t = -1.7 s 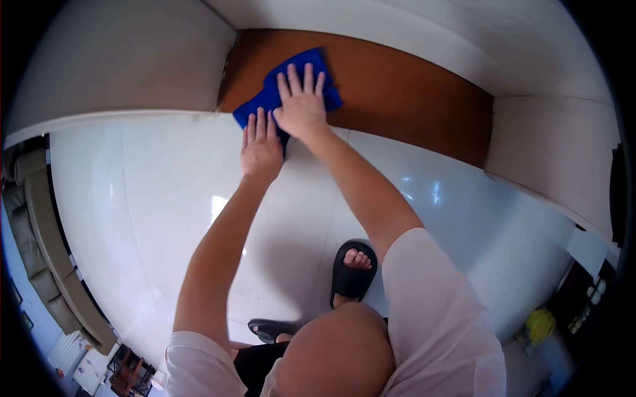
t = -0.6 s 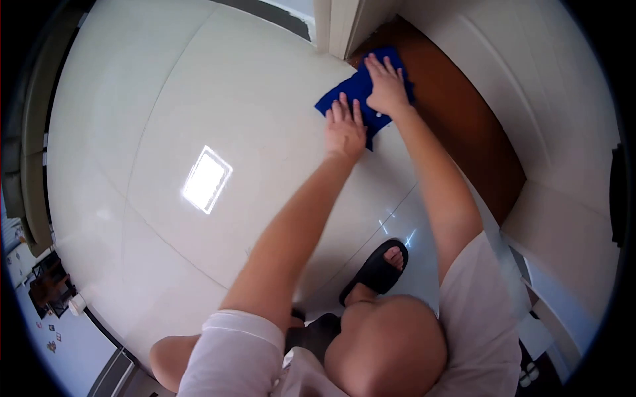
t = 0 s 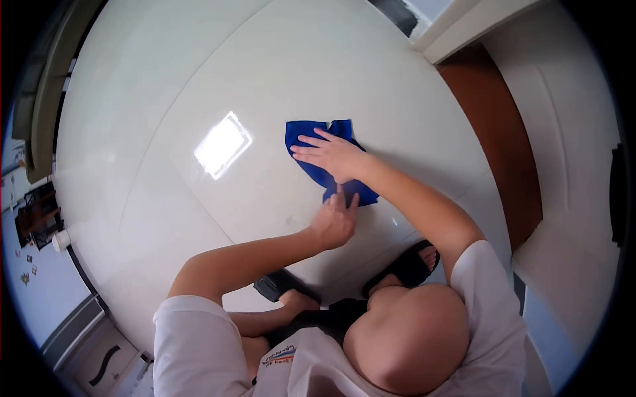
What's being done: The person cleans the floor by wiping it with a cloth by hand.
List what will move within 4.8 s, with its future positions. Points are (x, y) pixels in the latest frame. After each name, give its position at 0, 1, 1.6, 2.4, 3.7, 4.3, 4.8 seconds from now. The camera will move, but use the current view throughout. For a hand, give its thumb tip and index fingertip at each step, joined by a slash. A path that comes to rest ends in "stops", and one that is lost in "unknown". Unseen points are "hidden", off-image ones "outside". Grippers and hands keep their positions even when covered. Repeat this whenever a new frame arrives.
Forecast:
blue cleaning cloth: (331, 160) (328, 153) (276, 106) (264, 117) (296, 158) (279, 201) (302, 199)
left hand: (348, 220)/(353, 192) (325, 155)/(335, 131) (272, 118)/(272, 96) (254, 129)/(240, 113) (293, 171)/(275, 155) (280, 216)/(257, 207) (307, 201)/(281, 193)
right hand: (334, 177)/(296, 154) (326, 171)/(356, 157) (285, 112)/(279, 87) (275, 109)/(262, 87) (302, 146)/(284, 127) (291, 205)/(269, 189) (316, 199)/(297, 182)

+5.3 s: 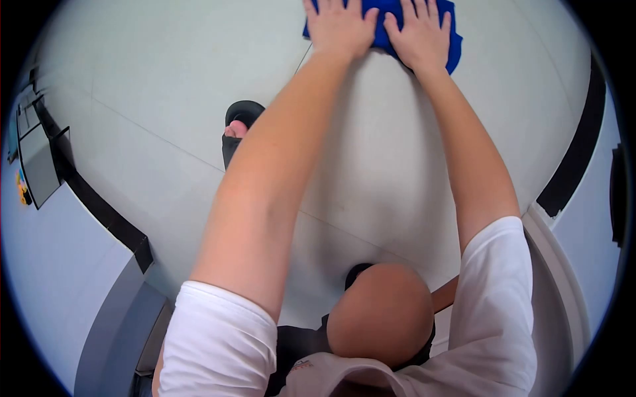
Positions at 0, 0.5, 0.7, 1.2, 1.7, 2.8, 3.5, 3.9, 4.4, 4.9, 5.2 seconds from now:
blue cleaning cloth: (384, 20) (351, 62) (352, 98) (367, 202) (385, 149) (392, 207) (451, 187) (448, 191) (445, 187) (442, 183) (432, 193)
left hand: (373, 8)/outside (335, 56)/(305, 28) (338, 100)/(312, 71) (355, 207)/(339, 184) (375, 144)/(370, 108) (378, 214)/(385, 188) (448, 189)/(469, 168) (442, 187)/(463, 168) unknown
right hand: (389, 16)/outside (351, 68)/(352, 32) (349, 107)/(344, 73) (371, 216)/(364, 193) (389, 162)/(394, 132) (391, 223)/(404, 201) (446, 203)/(466, 188) (445, 207)/(462, 187) (447, 322)/(465, 313) (440, 192)/(459, 186) (425, 197)/(454, 192)

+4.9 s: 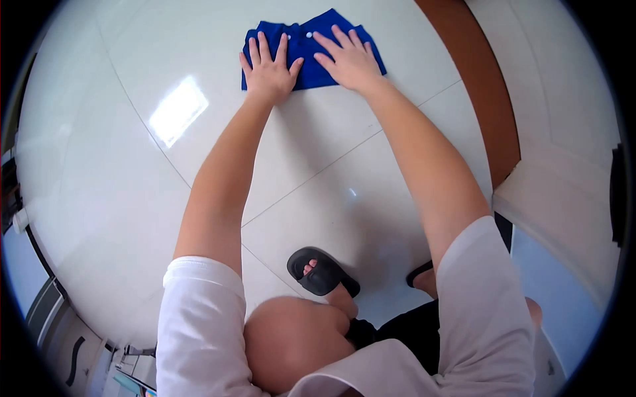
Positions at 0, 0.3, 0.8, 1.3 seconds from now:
blue cleaning cloth: (310, 53) (316, 67) (378, 182) (382, 139)
left hand: (299, 58)/(282, 34) (304, 83)/(283, 57) (369, 210)/(353, 187) (368, 169)/(351, 142)
right hand: (318, 57)/(320, 33) (322, 76)/(327, 41) (387, 197)/(387, 167) (385, 147)/(389, 112)

